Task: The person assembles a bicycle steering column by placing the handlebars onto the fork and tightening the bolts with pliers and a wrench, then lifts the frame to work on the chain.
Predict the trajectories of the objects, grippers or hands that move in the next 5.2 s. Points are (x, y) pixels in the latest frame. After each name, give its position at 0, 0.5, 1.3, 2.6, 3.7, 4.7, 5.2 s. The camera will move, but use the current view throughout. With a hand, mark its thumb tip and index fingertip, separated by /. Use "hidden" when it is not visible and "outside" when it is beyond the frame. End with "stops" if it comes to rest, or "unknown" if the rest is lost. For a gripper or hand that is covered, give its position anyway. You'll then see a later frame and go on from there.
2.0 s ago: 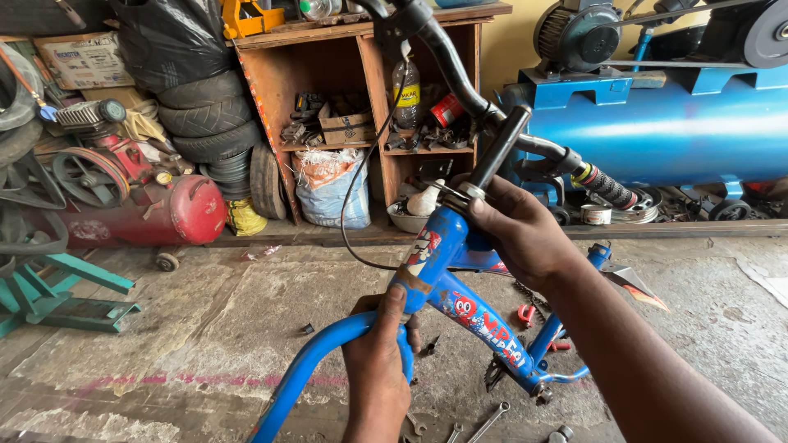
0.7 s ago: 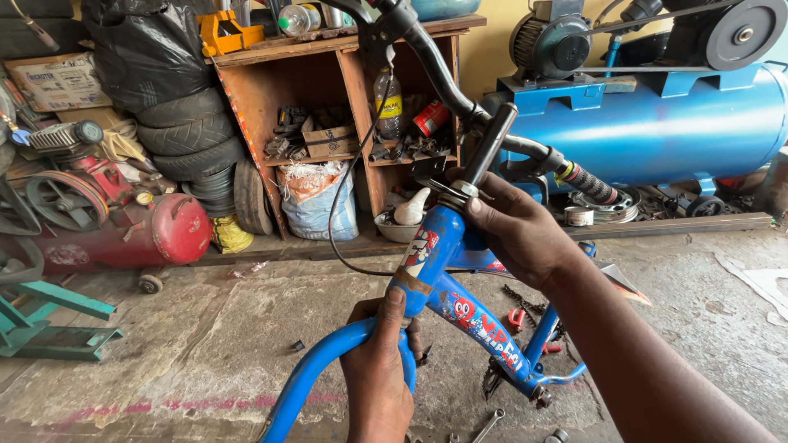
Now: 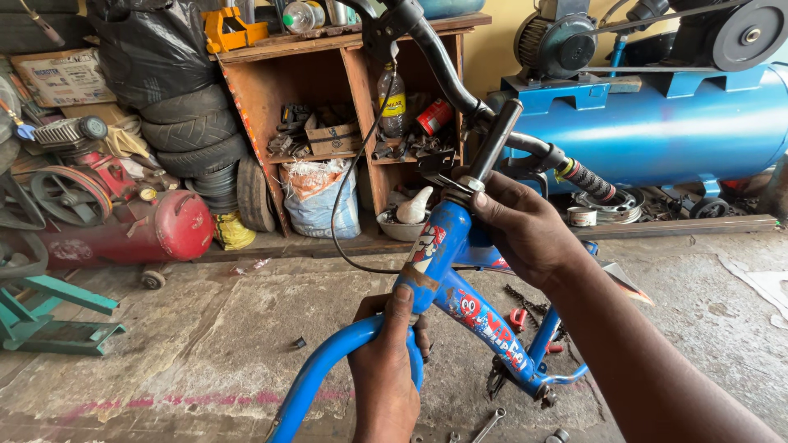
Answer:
left hand: (403, 291)/(407, 304) (399, 284)/(423, 286) (382, 287)/(412, 299) (361, 294)/(401, 319) (361, 292)/(396, 315) (364, 292)/(396, 313) (367, 291)/(399, 311)
right hand: (475, 195)/(454, 174) (491, 185)/(465, 162) (485, 194)/(464, 177) (458, 196)/(451, 186) (462, 218)/(449, 180) (457, 215)/(451, 182) (464, 212)/(455, 184)

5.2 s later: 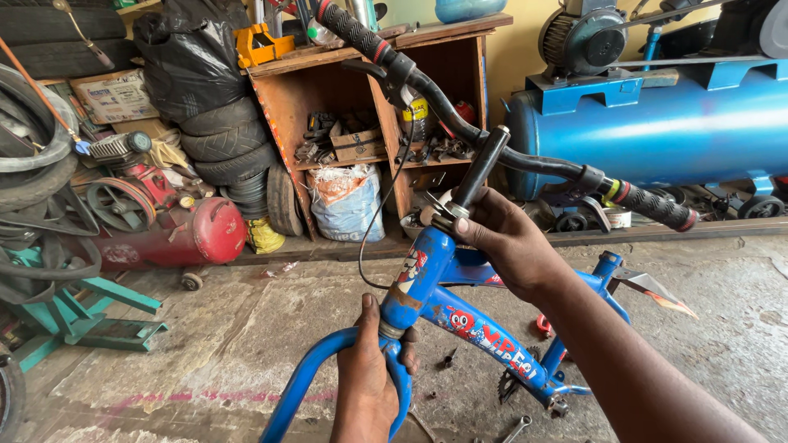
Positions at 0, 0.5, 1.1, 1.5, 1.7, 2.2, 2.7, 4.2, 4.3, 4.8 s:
blue bicycle frame with fork and handlebars: (436, 303) (441, 300) (435, 301) (436, 302) (438, 301) (438, 301) (440, 303) (451, 299) stops
right hand: (455, 224)/(450, 196) (456, 220)/(457, 190) (458, 225)/(447, 194) (460, 226)/(449, 194) (461, 221)/(453, 190) (460, 222)/(454, 189) (459, 222)/(450, 195) (483, 210)/(460, 183) (481, 209)/(459, 184) (483, 203)/(458, 177)

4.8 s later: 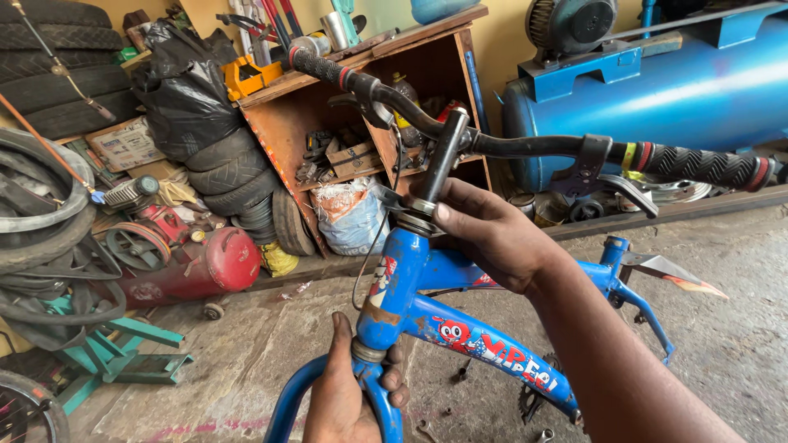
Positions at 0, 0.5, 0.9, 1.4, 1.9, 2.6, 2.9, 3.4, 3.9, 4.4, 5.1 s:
blue bicycle frame with fork and handlebars: (420, 315) (423, 304) (429, 300) (458, 294) (491, 279) (478, 282) (455, 279) (427, 298) (425, 306) stops
left hand: (331, 317)/(385, 340) (363, 314)/(379, 316) (419, 333)/(372, 291) (437, 316)/(405, 275) (466, 309)/(428, 263) (452, 304)/(426, 273) (421, 300)/(423, 278) (401, 315)/(390, 290) (408, 322)/(383, 295) (408, 326)/(375, 298) (407, 328)/(369, 300)
right hand: (437, 214)/(415, 187) (451, 219)/(431, 181) (463, 201)/(440, 173) (455, 168)/(460, 159) (478, 139)/(501, 126) (479, 146)/(489, 133) (482, 153)/(461, 154) (446, 188)/(435, 176) (442, 197)/(432, 186) (442, 187)/(418, 182) (435, 199)/(426, 185)

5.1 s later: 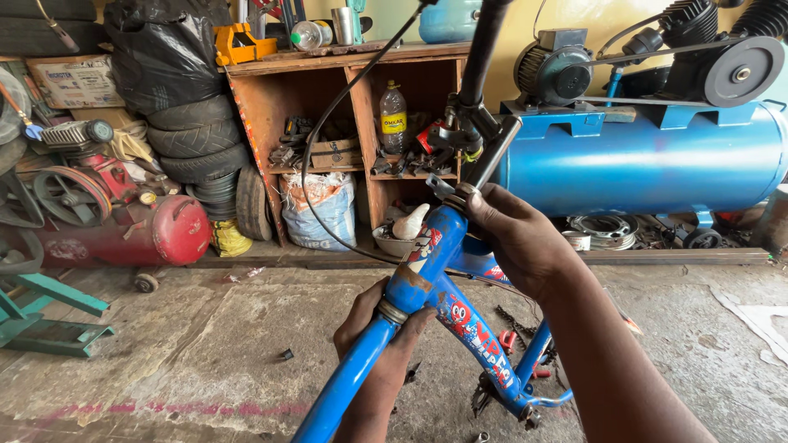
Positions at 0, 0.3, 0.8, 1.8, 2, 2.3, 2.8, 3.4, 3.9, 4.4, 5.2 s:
blue bicycle frame with fork and handlebars: (445, 293) (449, 296) (451, 298) (444, 300) (444, 300) (444, 300) (437, 298) (439, 298) (433, 299) (424, 305) (425, 306)
left hand: (431, 310)/(397, 281) (439, 316)/(407, 280) (444, 320)/(407, 279) (430, 316)/(401, 280) (432, 316)/(399, 282) (429, 314)/(395, 282) (416, 314)/(398, 285) (423, 313)/(395, 272) (410, 309)/(388, 278) (400, 316)/(389, 293) (399, 318)/(389, 296)
right hand: (473, 199)/(459, 187) (470, 193)/(460, 177) (476, 193)/(464, 179) (474, 201)/(457, 183) (467, 202)/(459, 180) (470, 200)/(462, 182) (470, 209)/(456, 187) (483, 204)/(467, 173) (465, 213)/(456, 188) (451, 210)/(444, 197) (462, 202)/(451, 187)

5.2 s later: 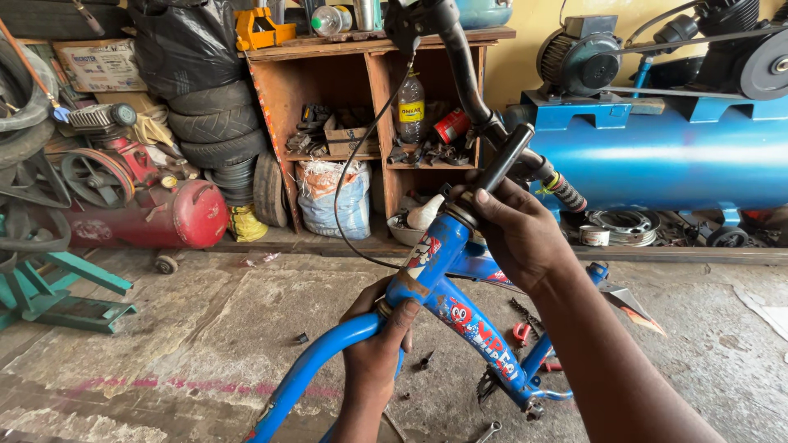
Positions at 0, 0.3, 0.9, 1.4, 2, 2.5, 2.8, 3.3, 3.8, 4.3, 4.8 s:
left hand: (415, 303)/(405, 282) (416, 304)/(405, 280) (408, 302)/(393, 278) (410, 306)/(393, 274) (419, 309)/(410, 273) (421, 316)/(402, 271) (414, 308)/(406, 273) (430, 319)/(396, 271) (402, 308)/(396, 287) stops
right hand: (483, 189)/(471, 175) (470, 186)/(464, 193) (475, 182)/(466, 213) (463, 187)/(460, 201) (477, 181)/(483, 179) (485, 180)/(485, 204) (477, 191)/(480, 215) (470, 186)/(477, 214) (468, 186)/(465, 208) (477, 202)/(466, 192) (479, 205)/(466, 185)

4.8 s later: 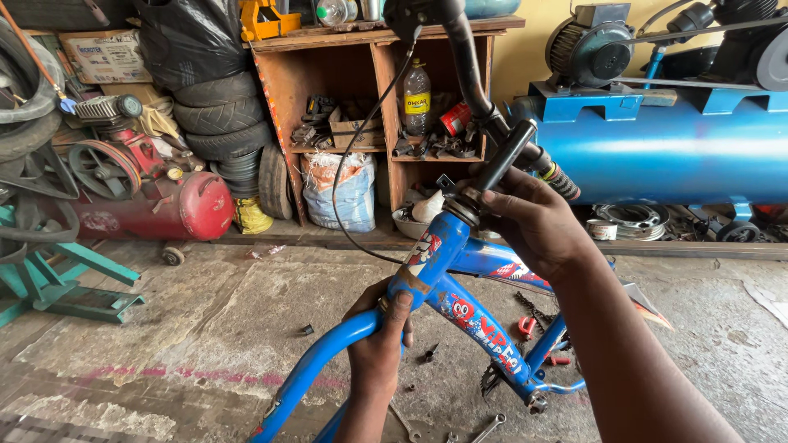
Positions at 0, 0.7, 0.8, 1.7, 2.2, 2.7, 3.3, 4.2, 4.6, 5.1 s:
blue bicycle frame with fork and handlebars: (442, 290) (442, 290) (443, 289) (442, 290) (440, 291) (439, 289) (429, 309) (371, 349) (355, 359) (354, 376)
left hand: (407, 296)/(406, 285) (407, 295)/(406, 284) (407, 296)/(405, 284) (410, 299)/(406, 281) (407, 300)/(404, 282) (407, 295)/(406, 282) (401, 335)/(377, 326) (304, 343)/(310, 354) (256, 323)/(289, 312) (228, 368)/(273, 349)
right hand: (490, 195)/(476, 175) (500, 178)/(491, 164) (502, 176)/(490, 162) (473, 214)/(463, 178) (477, 205)/(469, 169) (467, 212)/(460, 186) (487, 155)/(460, 169) (344, 242)/(340, 265) (312, 279)/(318, 272) (315, 303)/(321, 282)

